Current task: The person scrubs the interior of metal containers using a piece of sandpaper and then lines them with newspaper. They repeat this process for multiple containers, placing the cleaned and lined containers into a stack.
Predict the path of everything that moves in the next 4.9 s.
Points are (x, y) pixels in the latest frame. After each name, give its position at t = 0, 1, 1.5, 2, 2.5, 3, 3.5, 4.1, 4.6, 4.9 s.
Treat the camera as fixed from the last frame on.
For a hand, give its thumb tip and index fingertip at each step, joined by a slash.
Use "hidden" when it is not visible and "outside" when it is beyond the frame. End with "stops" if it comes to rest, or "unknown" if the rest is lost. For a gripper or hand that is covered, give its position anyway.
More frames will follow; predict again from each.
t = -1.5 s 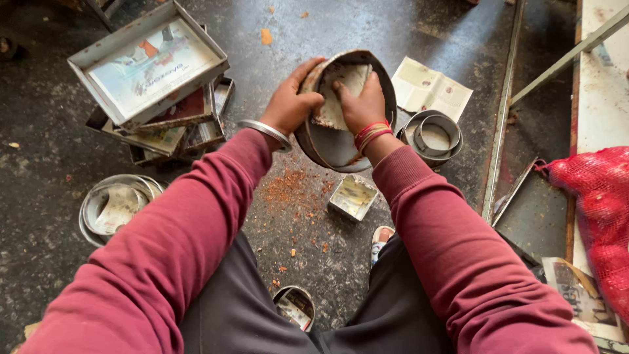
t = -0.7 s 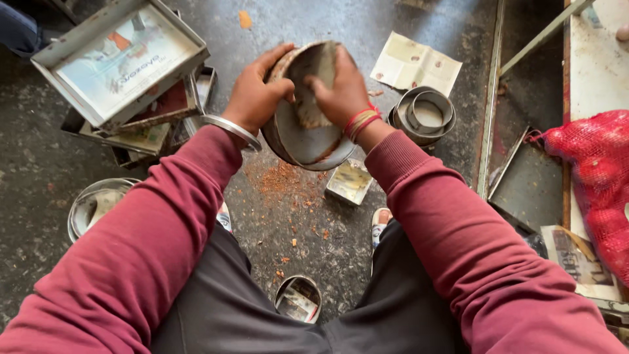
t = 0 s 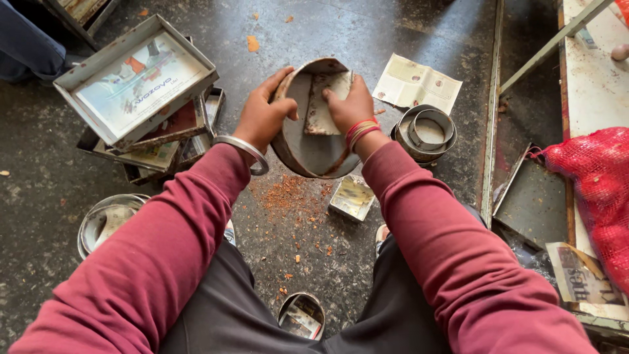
large round metal cake tin: (316, 119) (319, 128) (317, 127) (318, 125) (314, 129) (320, 130) (320, 132) (322, 129) (331, 123) (327, 125)
flat rectangular metal scraper: (327, 103) (316, 111) (317, 111) (329, 108) (321, 111) (310, 123) (304, 150) (303, 137) (320, 110) (323, 110)
left hand: (289, 109)/(293, 72) (309, 102)/(305, 74) (310, 99)/(301, 71) (315, 102)/(304, 70) (309, 98)/(307, 73) (300, 91)/(309, 73) (296, 84)/(309, 74) stops
right hand: (318, 94)/(334, 83) (315, 97)/(313, 93) (332, 88)/(329, 105) (332, 89)/(331, 92) (323, 93)/(322, 96) (310, 98)/(317, 93) (291, 119)/(309, 105) (315, 100)/(320, 95) (316, 93)/(325, 91) (320, 88)/(327, 85)

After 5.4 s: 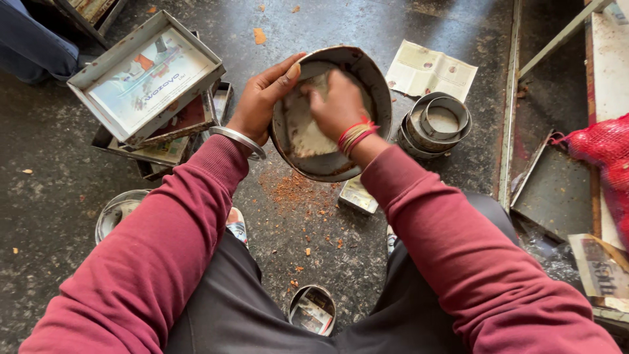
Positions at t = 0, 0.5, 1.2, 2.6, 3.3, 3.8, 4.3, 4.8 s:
large round metal cake tin: (329, 114) (328, 122) (329, 118) (326, 130) (313, 136) (302, 130) (308, 110) (306, 108)
flat rectangular metal scraper: (313, 121) (319, 118) (322, 107) (297, 146) hidden hidden (311, 129) (305, 146)
left hand: (294, 71)/(307, 56) (298, 75)/(310, 61) (295, 74)/(309, 60) (300, 88)/(315, 70) (307, 93)/(315, 84) (291, 93)/(290, 93) (289, 76)/(286, 79) (290, 76)/(281, 75)
right hand: (314, 87)/(329, 83) (321, 82)/(331, 78) (318, 77)/(332, 75) (288, 140)/(308, 126) (278, 154)/(292, 139) (325, 162)/(311, 168) (311, 120)/(308, 121) (311, 144)/(301, 141)

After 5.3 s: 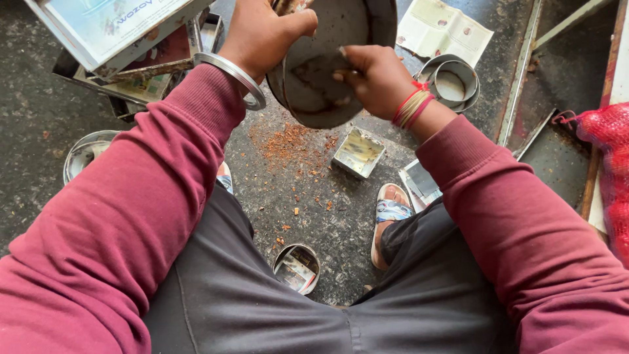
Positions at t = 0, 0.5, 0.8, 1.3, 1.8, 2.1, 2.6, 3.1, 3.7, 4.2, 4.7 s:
large round metal cake tin: (329, 55) (329, 53) (327, 62) (339, 62) (332, 79) (333, 79) (339, 51) (350, 37) (346, 45) (346, 29) (348, 21)
flat rectangular metal scraper: (324, 78) (326, 73) (324, 94) (332, 100) (339, 97) (344, 95) (352, 91) (337, 118) (330, 129) (318, 115) (336, 116)
left hand: (311, 25)/(297, 25) (303, 7)/(294, 12) (308, 21)/(293, 17) (313, 29)/(299, 33) (315, 46)/(318, 27) (324, 46)/(324, 24) (317, 26)/(302, 14) (319, 38)/(313, 3) (319, 49)/outside (313, 20)/outside (303, 28)/outside
right hand: (336, 77)/(339, 69) (335, 66)/(328, 55) (358, 88)/(339, 83) (344, 100)/(338, 98) (320, 112)/(317, 105) (330, 122)/(318, 120) (362, 87)/(373, 59) (326, 110)/(341, 67) (319, 122)/(321, 90) (301, 107)/(301, 93) (324, 120)/(343, 58)

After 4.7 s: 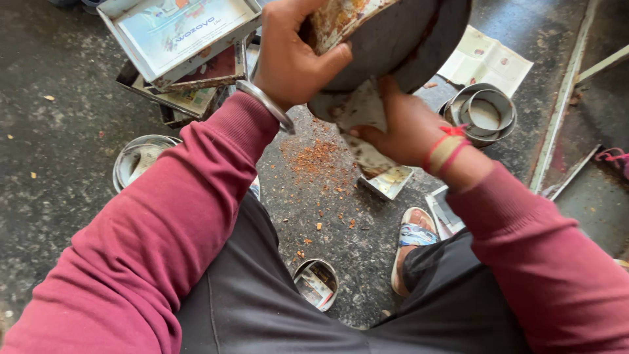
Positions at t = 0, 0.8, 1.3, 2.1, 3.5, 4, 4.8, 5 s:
large round metal cake tin: (386, 41) (402, 41) (341, 44) (357, 77) (371, 121) (368, 112) (369, 121) (367, 134)
flat rectangular metal scraper: (366, 128) (356, 136) (394, 94) (423, 93) (412, 82) (415, 82) (411, 90) (395, 90)
left hand: (343, 46)/(332, 4) (330, 53)/outside (306, 22)/outside (335, 58)/(310, 8) (346, 79)/(358, 77) (345, 74)/(366, 56) (342, 70)/(348, 75) (348, 79)/(346, 88)
right hand: (354, 131)/(377, 74) (346, 137)/(344, 83) (383, 96)/(419, 48) (416, 86)/(449, 60) (423, 60)/(428, 49) (428, 55)/(436, 45) (419, 63)/(427, 54) (403, 70)/(408, 55)

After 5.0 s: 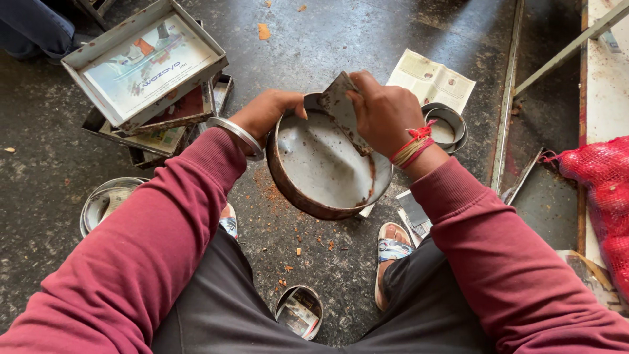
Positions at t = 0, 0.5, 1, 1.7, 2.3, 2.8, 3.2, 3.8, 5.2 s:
large round metal cake tin: (329, 155) (330, 150) (328, 143) (332, 153) (332, 174) (339, 169) (333, 172) (340, 169) (339, 167)
flat rectangular metal scraper: (347, 113) (353, 109) (360, 107) (342, 111) (335, 126) (335, 125) (323, 129) (333, 127) (327, 124)
left hand: (303, 107)/(304, 116) (300, 107)/(304, 113) (297, 98)/(300, 105) (312, 100)/(316, 110) (301, 69)/(341, 117) (308, 75)/(338, 114) (312, 86)/(337, 112) (310, 82)/(336, 114) (317, 93)/(335, 108)
right hand: (351, 95)/(353, 81) (360, 89)/(364, 77) (361, 84)/(371, 81) (347, 92)/(352, 78) (337, 105)/(338, 87) (340, 104)/(346, 89) (332, 111)/(333, 95) (339, 108)/(340, 93) (337, 105)/(339, 91)

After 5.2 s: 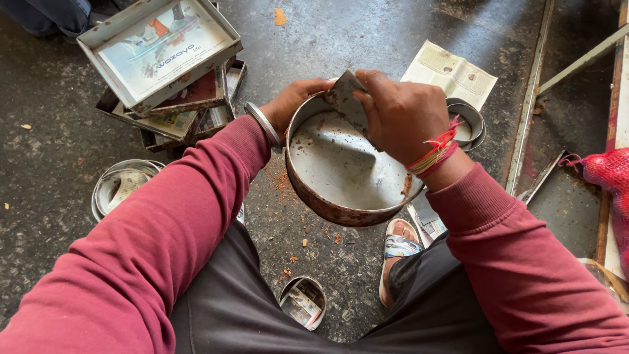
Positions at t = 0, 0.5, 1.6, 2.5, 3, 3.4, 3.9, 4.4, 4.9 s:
large round metal cake tin: (352, 158) (348, 142) (320, 84) (296, 125) (288, 96) (324, 118) (317, 122) (327, 138) (357, 109)
flat rectangular metal scraper: (353, 109) (358, 103) (442, 59) (413, 87) (340, 231) (333, 248) stops
left hand: (334, 82)/(352, 98) (334, 93)/(342, 60) (312, 98)/(361, 55) (289, 110)/(285, 38) (303, 74)/(285, 65) (321, 99)/(314, 95) (326, 110)/(308, 101) (326, 106)/(293, 45) (330, 81)/(284, 21)
right hand: (357, 94)/(359, 79) (374, 87)/(373, 72) (483, 16)/(475, 30) (414, 67)/(418, 62) (343, 228)/(338, 221) (358, 198)/(361, 190) (368, 196)/(372, 193) (411, 91)/(403, 88) (373, 126)/(350, 89)

